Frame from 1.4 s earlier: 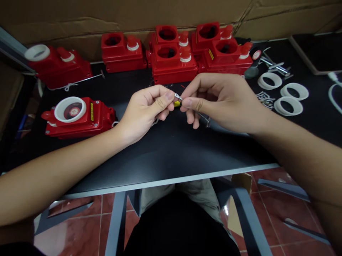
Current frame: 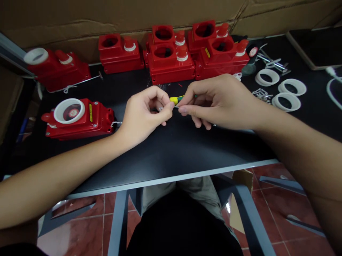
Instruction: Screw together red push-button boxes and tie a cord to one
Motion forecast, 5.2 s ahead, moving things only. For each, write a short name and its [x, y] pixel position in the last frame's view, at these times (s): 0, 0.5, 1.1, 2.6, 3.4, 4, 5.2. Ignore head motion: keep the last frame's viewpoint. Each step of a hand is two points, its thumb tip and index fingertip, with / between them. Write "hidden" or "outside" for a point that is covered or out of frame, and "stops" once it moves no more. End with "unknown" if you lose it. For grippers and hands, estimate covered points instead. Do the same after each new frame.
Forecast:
small metal T-shaped hammer: [179, 107] hidden hidden [177, 123] stops
white cord: [175, 107] [174, 108] [175, 112] [169, 88] [181, 115] [185, 100] [176, 96]
left hand: [187, 107]/[167, 108] [182, 108]/[166, 112] [190, 102]/[164, 112] [180, 94]/[181, 97] [204, 128]/[180, 119] [187, 114]/[183, 115] [179, 88]/[172, 97]
right hand: [175, 116]/[180, 115] [184, 117]/[189, 115] [182, 121]/[187, 123] [173, 107]/[178, 103] [184, 117]/[188, 117] [184, 100]/[196, 87] [181, 103]/[194, 106]

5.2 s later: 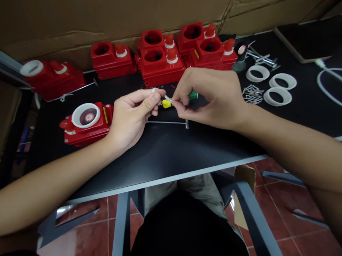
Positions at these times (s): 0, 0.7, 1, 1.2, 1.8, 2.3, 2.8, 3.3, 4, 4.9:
white cord: [167, 98] [170, 110] [170, 109] [171, 108] [171, 108] [173, 108] [168, 106] [167, 103] [166, 101] [171, 104]
left hand: [169, 91]/[164, 99] [180, 101]/[169, 114] [179, 103]/[168, 114] [181, 105]/[171, 113] [183, 103]/[168, 114] [186, 108]/[170, 114] [187, 111]/[168, 113] [180, 102]/[164, 107] [182, 104]/[164, 108] [174, 105]/[167, 105]
right hand: [173, 105]/[185, 107] [170, 108]/[168, 107] [170, 109]/[165, 110] [172, 108]/[169, 110] [174, 108]/[176, 108] [174, 109]/[175, 108] [166, 115]/[174, 106] [167, 108]/[172, 107] [166, 113]/[170, 108] [164, 112]/[176, 111]

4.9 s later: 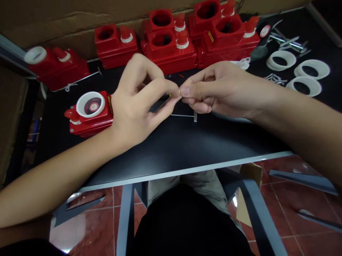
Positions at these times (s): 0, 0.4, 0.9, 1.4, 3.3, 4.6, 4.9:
white cord: [180, 93] [178, 94] [177, 95] [177, 93] [173, 97] [166, 96] [155, 92]
left hand: [183, 95]/[175, 95] [174, 95]/[173, 101] [173, 95]/[173, 102] [171, 97]/[175, 100] unknown
right hand: [172, 101]/[185, 102] [167, 98]/[188, 103] [167, 100]/[186, 105] [166, 97]/[184, 105] [164, 116]/[175, 108] [166, 103]/[179, 95] [169, 104]/[167, 90]

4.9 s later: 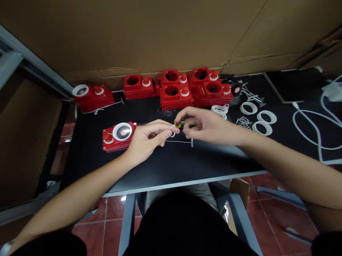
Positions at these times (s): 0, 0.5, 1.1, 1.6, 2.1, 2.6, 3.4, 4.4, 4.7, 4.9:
white cord: [173, 131] [173, 133] [177, 130] [176, 132] [171, 128] [172, 131] [175, 140] [172, 134] stops
left hand: [178, 132]/[180, 135] [180, 138]/[173, 139] [177, 135]/[178, 141] [181, 134]/[172, 146] [177, 132]/[176, 133] [178, 129]/[174, 134] [187, 145]/[175, 146] [184, 137]/[170, 140] stops
right hand: [179, 136]/[177, 125] [173, 139]/[176, 137] [178, 128]/[178, 125] [176, 134]/[175, 129] [173, 129]/[175, 134] [171, 136]/[172, 140] [174, 144]/[180, 144] [177, 135]/[174, 139] [171, 141]/[173, 140] [171, 139]/[175, 141]

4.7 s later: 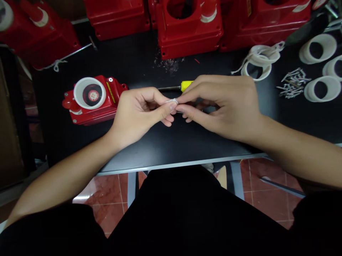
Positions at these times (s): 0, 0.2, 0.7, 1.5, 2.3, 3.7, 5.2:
red push-button box with white ring: [95, 100] [95, 100] [95, 100] [95, 100] [95, 100] [95, 100] [102, 101]
white cord: [174, 102] [175, 103] [175, 101] [174, 105] [175, 106] [178, 102] [157, 108]
left hand: [194, 105]/[172, 113] [194, 105]/[172, 114] [194, 106]/[171, 102] [177, 110]/[171, 113] [199, 114]/[174, 116] [184, 110]/[169, 116] [103, 118]/[91, 79]
right hand: [172, 114]/[175, 112] [173, 111]/[178, 113] [170, 116]/[179, 109] [166, 121]/[176, 115] [174, 109]/[177, 112] [176, 110]/[181, 99] [187, 113]/[190, 117]

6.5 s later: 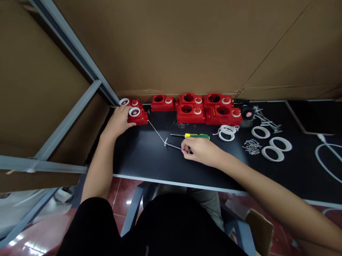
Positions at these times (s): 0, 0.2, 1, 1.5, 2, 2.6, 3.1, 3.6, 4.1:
small metal T-shaped hammer: [176, 147] [168, 146] [142, 134] [146, 129] [145, 127] [143, 125] [143, 125] hidden hidden
white cord: [158, 134] [153, 133] [135, 124] stops
left hand: [134, 124]/[134, 110] [134, 125]/[133, 108] [137, 134]/[128, 136] [144, 129]/[135, 138] [145, 121]/[147, 120] [138, 121]/[141, 120] [140, 126]/[136, 130] [149, 129]/[143, 134] [161, 134]/[156, 139]
right hand: [179, 156]/[180, 147] [171, 154]/[171, 145] [170, 141]/[169, 142] [213, 136]/[210, 138] [223, 136]/[217, 138] [225, 136]/[219, 138] [225, 135]/[219, 137] [228, 134]/[219, 134] [223, 152]/[219, 155]

